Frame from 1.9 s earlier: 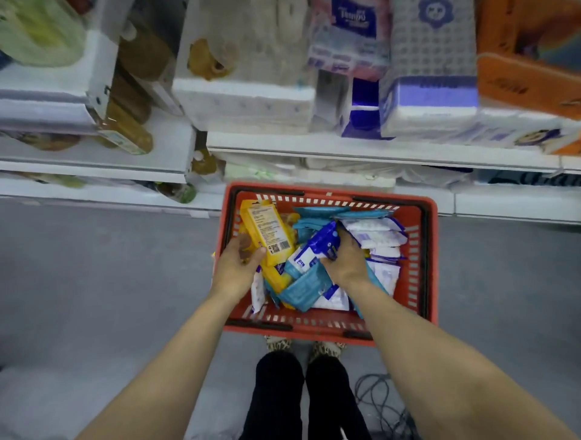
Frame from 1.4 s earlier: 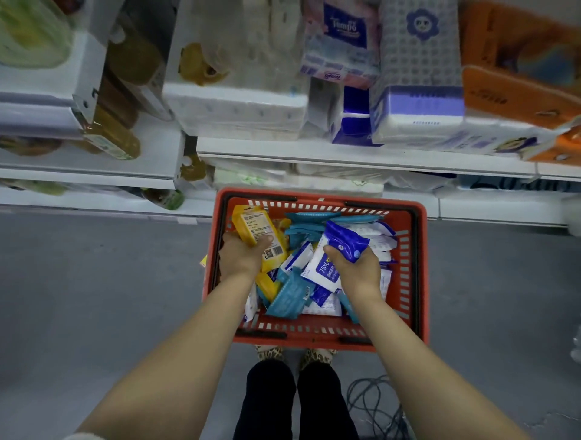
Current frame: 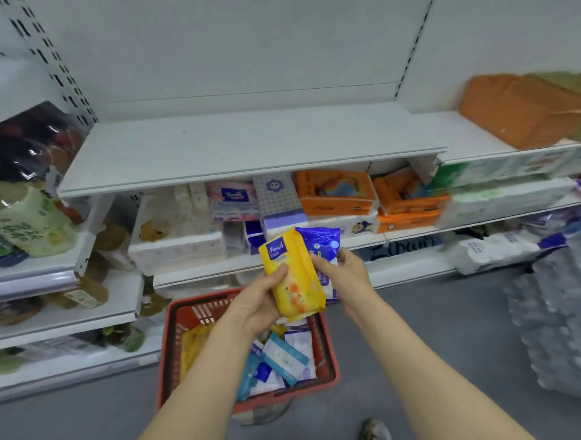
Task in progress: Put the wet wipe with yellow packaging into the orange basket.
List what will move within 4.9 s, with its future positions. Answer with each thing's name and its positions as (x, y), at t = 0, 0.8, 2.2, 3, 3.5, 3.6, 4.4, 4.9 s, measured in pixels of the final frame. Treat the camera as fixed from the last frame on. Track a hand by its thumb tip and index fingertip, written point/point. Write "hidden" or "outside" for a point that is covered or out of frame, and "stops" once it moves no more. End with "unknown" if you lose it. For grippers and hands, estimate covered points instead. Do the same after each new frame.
yellow wet wipe pack: (292, 275) (525, 129) (546, 66) (546, 67) (551, 56) (542, 64) (493, 111) (491, 110)
blue and white alcohol wipe pack: (322, 257) outside (570, 91) (565, 99) stops
left hand: (294, 266)/(297, 264) (528, 118)/(512, 122) (546, 62)/(524, 67) (544, 65)/(525, 70) (532, 62)/(510, 60) (516, 73)/(493, 73) (506, 84)/(493, 81) (504, 83)/(496, 81)
right hand: (307, 259)/(314, 255) outside (563, 91)/(563, 83) (552, 86)/(545, 86) (556, 56)/(547, 54) (545, 62)/(537, 60) (494, 112)/(484, 102) (494, 119)/(477, 102)

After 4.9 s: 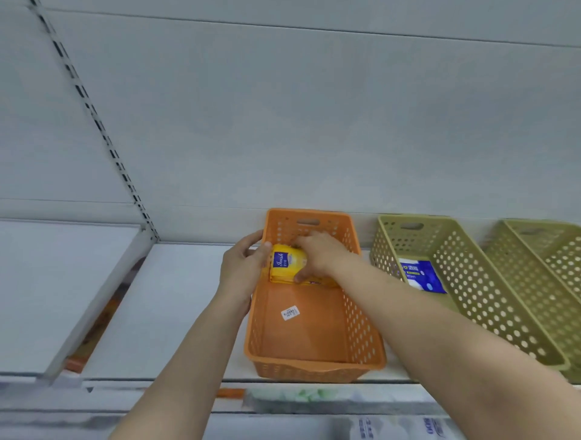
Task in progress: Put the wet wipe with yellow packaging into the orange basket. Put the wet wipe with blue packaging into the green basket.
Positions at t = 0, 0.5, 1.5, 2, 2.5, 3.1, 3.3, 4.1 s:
left hand: (269, 243)/(268, 232) (271, 240)/(262, 237) outside outside outside outside outside outside
right hand: (294, 284)/(293, 243) (294, 263)/(301, 241) outside outside outside outside outside outside

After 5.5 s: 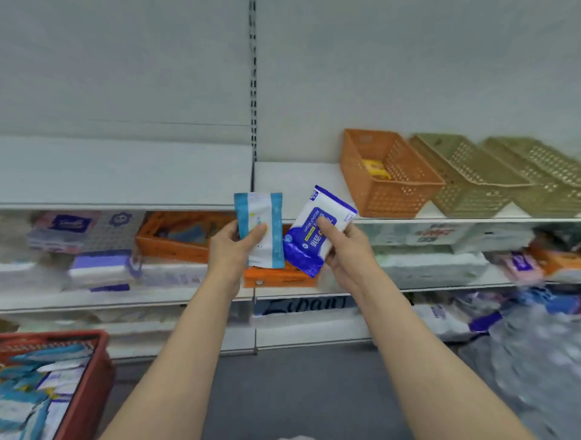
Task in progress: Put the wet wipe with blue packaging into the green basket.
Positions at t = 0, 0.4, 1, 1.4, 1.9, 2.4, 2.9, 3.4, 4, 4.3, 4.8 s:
blue and white alcohol wipe pack: (319, 230) (447, 202) (491, 138) (482, 157) (466, 179) (471, 175) stops
light blue wet wipe pack: (260, 230) (394, 183) (455, 121) (452, 127) (456, 132) (480, 127) (548, 112) (527, 166) (504, 171) (504, 171) (513, 169)
left hand: (265, 227)/(261, 220) (386, 186)/(385, 178) (442, 127)/(438, 119) (438, 126)/(428, 124) (439, 135)/(425, 133) (461, 122)/(459, 119) (517, 114)/(512, 112) (528, 152)/(506, 140) (518, 151)/(503, 136) stops
right hand: (316, 224)/(315, 220) (433, 211)/(433, 195) (485, 140)/(489, 136) (469, 157)/(467, 152) (448, 183)/(440, 175) (465, 128)/(461, 130) (541, 112)/(542, 112) (521, 161)/(519, 161) (496, 173)/(497, 164) (496, 175)/(499, 166) (502, 168)/(501, 162)

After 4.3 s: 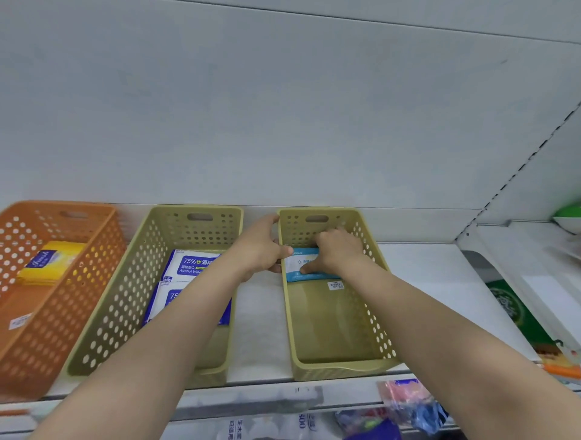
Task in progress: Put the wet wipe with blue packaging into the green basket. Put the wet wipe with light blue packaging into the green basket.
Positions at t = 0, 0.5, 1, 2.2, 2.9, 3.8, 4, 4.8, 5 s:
left hand: (290, 248)/(285, 217) (291, 244)/(280, 216) (46, 215)/(30, 177) unknown
right hand: (298, 270)/(317, 249) (301, 262)/(317, 245) (139, 197)/(147, 161) outside outside outside outside outside outside

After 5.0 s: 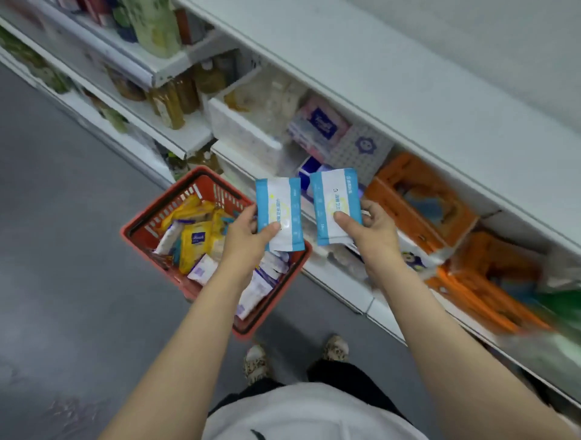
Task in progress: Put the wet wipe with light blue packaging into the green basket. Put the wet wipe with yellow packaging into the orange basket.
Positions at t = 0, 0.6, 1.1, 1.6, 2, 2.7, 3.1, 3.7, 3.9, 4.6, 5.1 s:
light blue wet wipe pack: (337, 206) outside outside outside outside outside stops
light blue wet wipe pack: (280, 213) outside outside outside outside outside outside outside outside outside hidden
left hand: (278, 227)/(270, 208) outside outside outside outside outside outside outside outside outside outside
right hand: (336, 214)/(349, 204) outside outside outside outside outside outside outside outside outside outside

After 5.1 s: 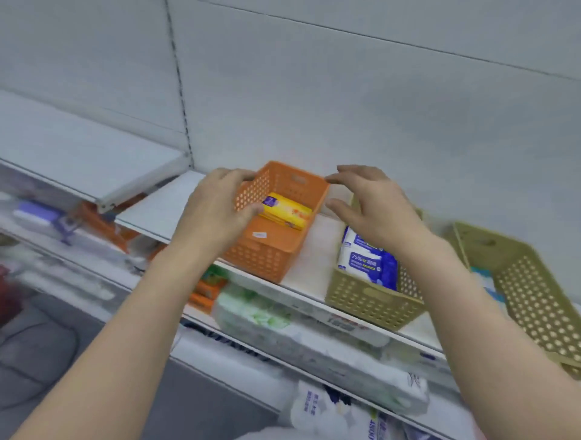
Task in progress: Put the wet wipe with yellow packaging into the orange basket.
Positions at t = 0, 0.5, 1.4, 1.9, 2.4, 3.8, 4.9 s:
left hand: (260, 206)/(253, 176) outside outside outside outside outside outside
right hand: (331, 203)/(329, 180) (18, 296)/(13, 275) outside outside outside outside outside

